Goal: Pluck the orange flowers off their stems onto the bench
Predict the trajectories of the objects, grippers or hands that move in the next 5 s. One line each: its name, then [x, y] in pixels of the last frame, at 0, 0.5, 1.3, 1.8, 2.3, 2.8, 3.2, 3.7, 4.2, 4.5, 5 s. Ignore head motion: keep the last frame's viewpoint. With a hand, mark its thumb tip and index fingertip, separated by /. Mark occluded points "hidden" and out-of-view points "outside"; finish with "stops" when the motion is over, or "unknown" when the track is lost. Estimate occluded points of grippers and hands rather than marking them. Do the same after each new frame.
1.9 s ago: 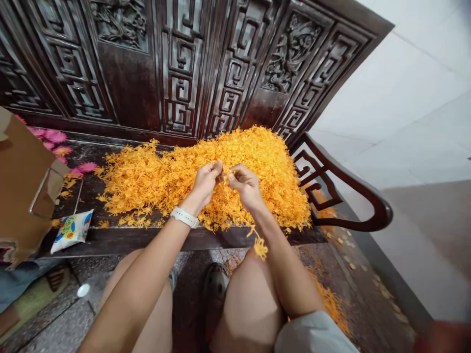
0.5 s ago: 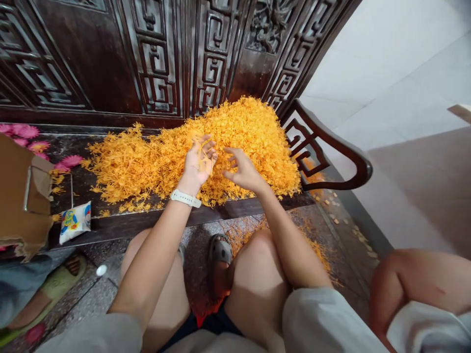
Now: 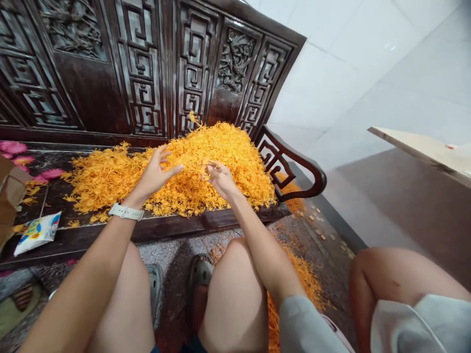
orange flower sprig: [200, 142] [204, 163] [172, 155] [132, 135] [176, 139] [166, 165] [142, 137] [172, 144] [170, 140] [178, 133] [154, 138]
left hand: [184, 165]/[171, 144] [191, 166]/[183, 160] [187, 156]/[184, 161] [132, 140]/[138, 144] [173, 151]/[173, 149] unknown
right hand: [206, 167]/[207, 163] [221, 168]/[230, 166] [211, 152]/[209, 162] [197, 214]/[178, 193] [196, 159]/[189, 158] [169, 190]/[181, 190] [195, 158]/[192, 151] [194, 151]/[189, 152] [171, 167]/[176, 169] [178, 168]/[175, 162] unknown

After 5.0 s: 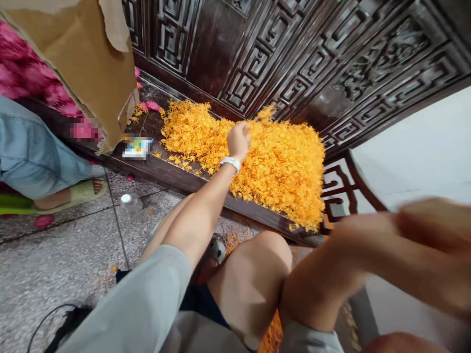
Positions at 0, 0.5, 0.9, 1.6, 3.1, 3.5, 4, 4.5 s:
orange flower sprig: [261, 117] [271, 107] [280, 117] [250, 104] [238, 113] [284, 130] [288, 142] [259, 111]
left hand: [255, 128]/[259, 130] [258, 118]/[258, 124] [268, 125]/[268, 129] [242, 109]/[237, 121] [239, 115]/[238, 125] [281, 138]/[274, 145] [278, 150]/[277, 152] [257, 120]/[256, 125]

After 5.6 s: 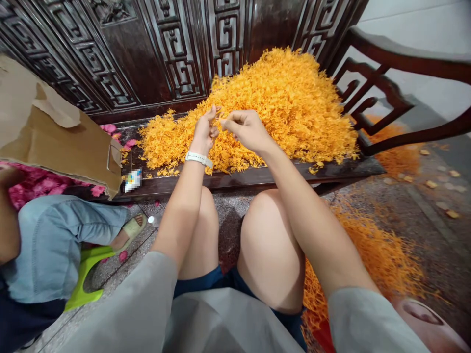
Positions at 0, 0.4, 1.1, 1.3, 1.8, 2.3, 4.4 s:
orange flower sprig: [218, 106] [235, 113] [191, 99] [183, 100] [214, 111] [244, 122] [235, 124]
left hand: [218, 101]/[220, 110] [238, 109]/[240, 112] [198, 105]/[201, 113] [204, 95]/[207, 111] unknown
right hand: [216, 118]/[228, 129] [222, 121]/[231, 128] [231, 90]/[230, 103] [250, 92]/[249, 105] [238, 108]/[241, 112] [236, 120]/[244, 125] [231, 119]/[238, 131]

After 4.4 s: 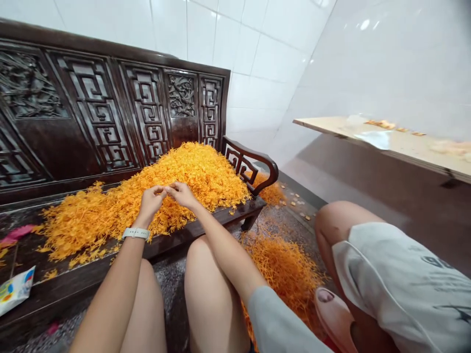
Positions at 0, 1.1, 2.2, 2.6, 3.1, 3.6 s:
orange flower sprig: [165, 189] [147, 190] [166, 188] [186, 166] [150, 184] [168, 186]
left hand: [171, 190]/[169, 192] [141, 198]/[145, 201] [154, 192]/[152, 195] [135, 181]/[135, 175] [171, 185]/[168, 188] [163, 182]/[167, 186]
right hand: [160, 186]/[168, 194] [185, 170]/[187, 173] [173, 173]/[174, 175] [172, 177]/[177, 185] [164, 190]/[164, 194] [171, 187]/[173, 189]

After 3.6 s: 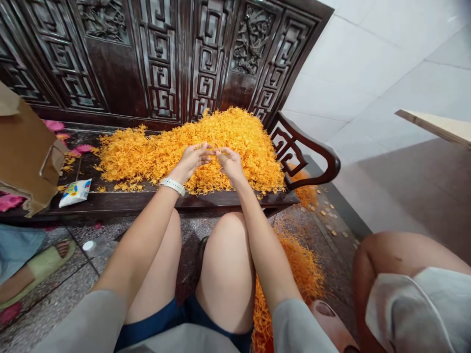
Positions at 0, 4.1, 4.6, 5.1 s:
left hand: [207, 143]/[211, 148] [142, 207]/[145, 195] [117, 192]/[120, 185] [126, 174]/[125, 179]

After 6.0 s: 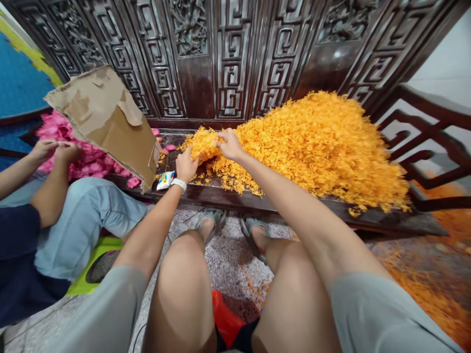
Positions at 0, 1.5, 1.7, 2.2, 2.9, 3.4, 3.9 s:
tangled clump of orange flower sprigs: [203, 145] [205, 145] [210, 146] [205, 148] [201, 145] [193, 152] [186, 153]
orange flower sprig: hidden hidden hidden hidden hidden [228, 183] [254, 210]
left hand: [201, 155]/[194, 147] [215, 149]/[207, 131] [204, 149]/[200, 147] unknown
right hand: [214, 139]/[214, 142] [213, 124]/[218, 130] [229, 124]/[233, 133] [247, 122]/[249, 131] [239, 153]/[242, 157] [232, 192]/[245, 201] [269, 206]/[297, 220]

